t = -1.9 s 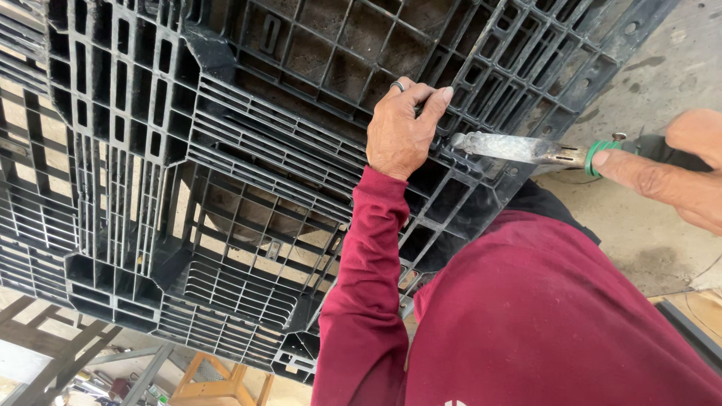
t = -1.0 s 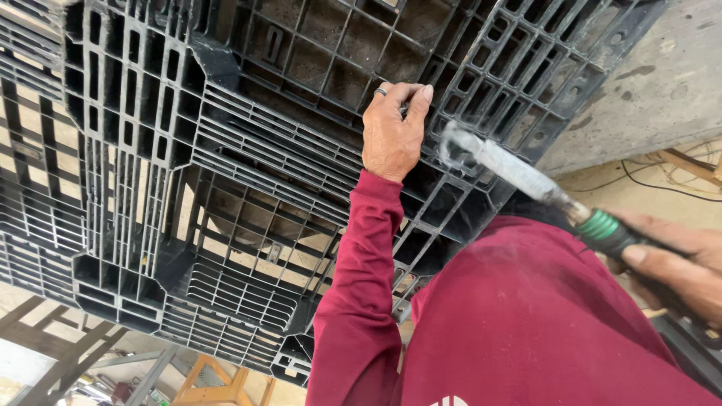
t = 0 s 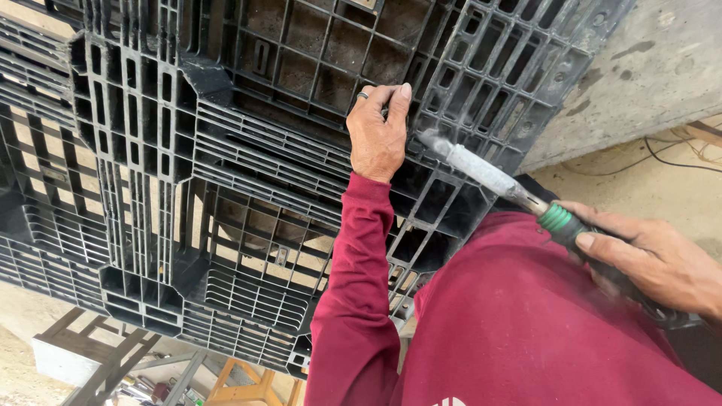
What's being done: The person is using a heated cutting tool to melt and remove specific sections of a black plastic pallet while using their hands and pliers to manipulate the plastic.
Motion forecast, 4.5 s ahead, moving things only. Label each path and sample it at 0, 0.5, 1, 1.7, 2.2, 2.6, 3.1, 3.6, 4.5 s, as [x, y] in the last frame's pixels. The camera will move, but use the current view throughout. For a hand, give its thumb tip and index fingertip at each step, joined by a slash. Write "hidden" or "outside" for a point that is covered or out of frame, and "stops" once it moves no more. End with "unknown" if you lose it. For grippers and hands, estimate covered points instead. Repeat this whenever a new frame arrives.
hot knife tool with green and black handle: [545, 211] [567, 201] [566, 188] [566, 195] [541, 167] [543, 165] [543, 167] [567, 204] [535, 214]
right hand: [585, 240]/[567, 208] [603, 252]/[586, 198] [621, 222]/[575, 199] [621, 240]/[586, 201] [608, 200]/[551, 176] [626, 187]/[547, 175] [623, 188]/[551, 175] [605, 246]/[582, 207] [573, 250]/[556, 215]

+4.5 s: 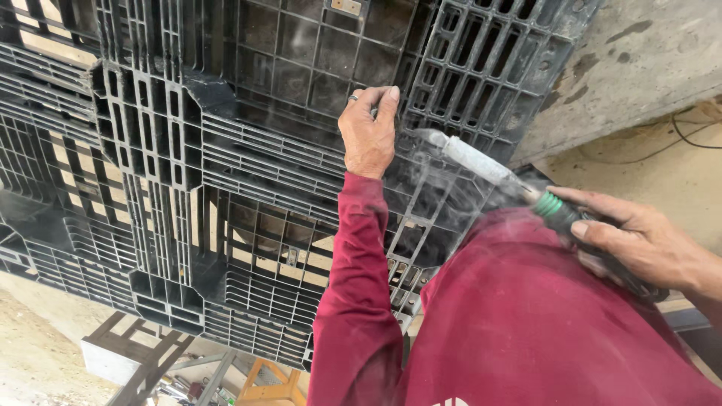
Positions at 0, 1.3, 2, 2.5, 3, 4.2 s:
hot knife tool with green and black handle: [537, 200] [534, 170] [517, 203] [516, 199] [528, 207] [521, 203]
small grey-black plastic scrap: [373, 113] [355, 150] [349, 151] [351, 150] [350, 150] [360, 150]
left hand: [395, 90]/[392, 89] [360, 159]/[334, 136] [354, 156]/[332, 138] [356, 159]/[333, 141] [356, 161]/[327, 141] [364, 162]/[347, 146]
right hand: [578, 233]/[559, 199] [605, 197]/[538, 180] [573, 232]/[546, 204] [567, 233]/[544, 201] [576, 249]/[555, 210] [564, 231]/[542, 197]

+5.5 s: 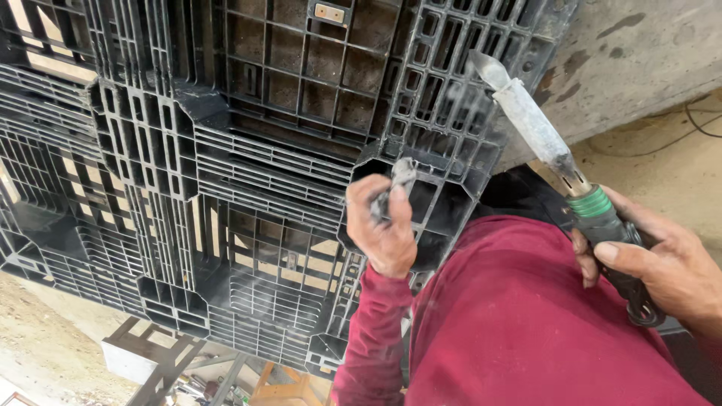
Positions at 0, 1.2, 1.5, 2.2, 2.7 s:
hot knife tool with green and black handle: [582, 192] [632, 170] [670, 114] [468, 28] outside
small grey-black plastic scrap: [396, 185] [457, 178] [499, 142] [434, 126] [363, 24]
left hand: [402, 187]/[390, 179] [484, 170]/[480, 154] [521, 143]/[513, 119] [442, 118]/[420, 99] [371, 8]/[361, 10]
right hand: [599, 249]/[582, 189] [661, 223]/[653, 164] [706, 174]/[693, 109] [509, 85]/[490, 8] [414, 34]/outside

